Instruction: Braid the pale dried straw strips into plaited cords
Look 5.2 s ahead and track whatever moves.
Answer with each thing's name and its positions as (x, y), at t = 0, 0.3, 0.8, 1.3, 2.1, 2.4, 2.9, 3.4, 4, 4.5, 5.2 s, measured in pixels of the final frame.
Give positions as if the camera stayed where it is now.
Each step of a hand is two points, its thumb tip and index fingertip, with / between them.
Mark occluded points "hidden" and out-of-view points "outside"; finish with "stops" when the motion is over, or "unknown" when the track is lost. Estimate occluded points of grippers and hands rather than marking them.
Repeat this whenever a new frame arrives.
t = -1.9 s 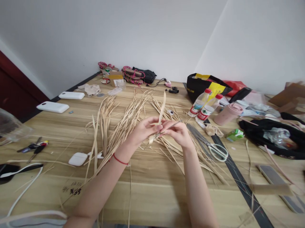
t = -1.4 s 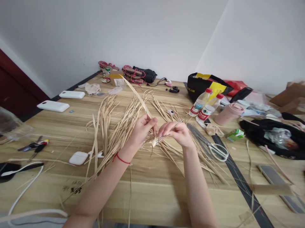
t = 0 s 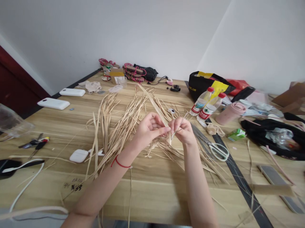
braided pale straw piece with loose ends: (166, 138) (167, 137) (167, 121) (162, 116) (170, 113) (163, 118) (164, 127) (162, 128) (164, 129) (165, 128) (169, 126)
left hand: (173, 130)/(159, 123) (170, 127)/(157, 126) (146, 111)/(156, 126) (155, 122)/(160, 125) (156, 124)/(161, 116) (152, 126)/(158, 119) (151, 128)/(153, 117) (153, 121)/(148, 115) (157, 122)/(152, 120) (159, 123)/(151, 119) (163, 121)/(156, 118)
right hand: (177, 131)/(176, 131) (176, 128)/(176, 128) (174, 123)/(173, 123) (166, 133)/(162, 132) (168, 127)/(165, 127) (167, 124)/(162, 120) (152, 130)/(148, 127) (158, 121)/(158, 111) (167, 114)/(163, 117) (165, 116)/(164, 117) (172, 112)/(170, 113)

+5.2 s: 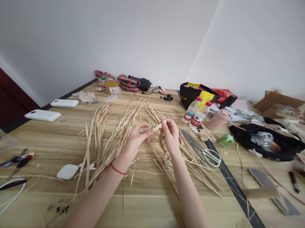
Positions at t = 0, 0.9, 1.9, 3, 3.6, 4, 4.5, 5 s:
braided pale straw piece with loose ends: (162, 136) (164, 136) (164, 136) (164, 136) (166, 137) (167, 138) (170, 130) (167, 132)
left hand: (156, 131)/(150, 128) (158, 132)/(159, 130) (157, 130)/(157, 129) (156, 129)/(156, 129) (159, 131)/(159, 132) (161, 133)/(161, 134) (161, 141)/(164, 141) (161, 149)/(169, 142)
right hand: (164, 122)/(162, 123) (167, 122)/(163, 122) (164, 123)/(163, 122) (166, 122)/(165, 123) (169, 122)/(167, 120) (173, 120)/(169, 119) (177, 123)/(174, 122) (173, 121)/(170, 120)

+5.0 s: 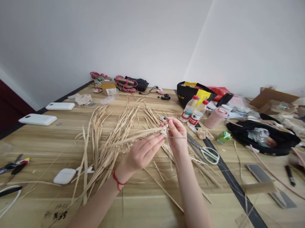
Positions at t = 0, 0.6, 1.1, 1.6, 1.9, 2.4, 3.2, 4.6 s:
braided pale straw piece with loose ends: (163, 132) (157, 142) (155, 146) (152, 143) (151, 143) (147, 141) (148, 142) (156, 148)
left hand: (158, 149)/(166, 142) (151, 129)/(151, 127) (150, 128)/(150, 127) (149, 128)/(149, 127) (154, 132)/(153, 130) (150, 128)/(147, 129) (150, 129)/(148, 128) (153, 133)/(156, 134)
right hand: (169, 121)/(166, 120) (168, 121)/(167, 120) (166, 121)/(164, 120) (165, 121)/(164, 120) (164, 121)/(163, 121) (157, 125)/(156, 123) (157, 125)/(158, 124) (158, 128)/(156, 121)

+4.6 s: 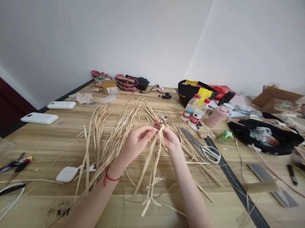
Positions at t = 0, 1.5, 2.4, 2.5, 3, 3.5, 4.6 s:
braided pale straw piece with loose ends: (158, 147) (168, 135) (158, 142) (158, 142) (159, 138) (158, 142) (160, 141)
left hand: (155, 132)/(158, 133) (164, 144)/(169, 140) (155, 141)/(154, 140) (156, 141)/(155, 142) (155, 140)/(157, 137) (149, 142)/(153, 142) (153, 132)/(153, 134)
right hand: (159, 126)/(157, 120) (163, 124)/(165, 123) (164, 126)/(166, 122) (163, 126)/(165, 122) (165, 127)/(167, 129) (165, 126)/(170, 124) (165, 125)/(170, 122)

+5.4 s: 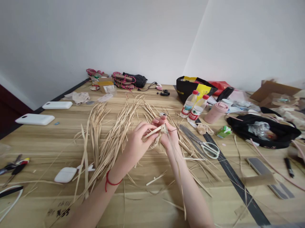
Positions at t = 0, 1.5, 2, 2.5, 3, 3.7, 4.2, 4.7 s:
braided pale straw piece with loose ends: (157, 137) (153, 138) (151, 139) (144, 143) (142, 144) (144, 145) (143, 145) (145, 143)
left hand: (157, 135)/(159, 130) (153, 130)/(152, 129) (150, 134)/(155, 131) (143, 128)/(147, 126) (144, 128)/(148, 126) (146, 125)/(132, 110) (150, 131)/(152, 138) (153, 130)/(154, 132)
right hand: (163, 121)/(165, 120) (159, 123)/(157, 122) (159, 122)/(158, 122) (151, 127)/(151, 125) (148, 130)/(148, 130) (151, 130)/(147, 126) (151, 128)/(152, 128) (154, 124)/(156, 124)

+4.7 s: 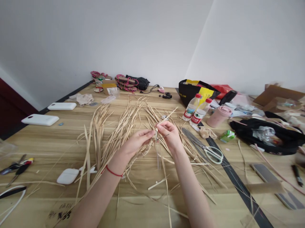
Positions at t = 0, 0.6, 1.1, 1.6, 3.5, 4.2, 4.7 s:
left hand: (157, 133)/(158, 135) (154, 130)/(153, 131) (152, 134)/(152, 134) (150, 135)/(153, 135) (168, 168)/(164, 159) (165, 151)/(168, 148) unknown
right hand: (158, 127)/(159, 127) (157, 126)/(157, 122) (158, 128)/(157, 126) (191, 127)/(190, 129) (163, 133)/(160, 138) (131, 162)/(135, 162) (132, 168)/(138, 167)

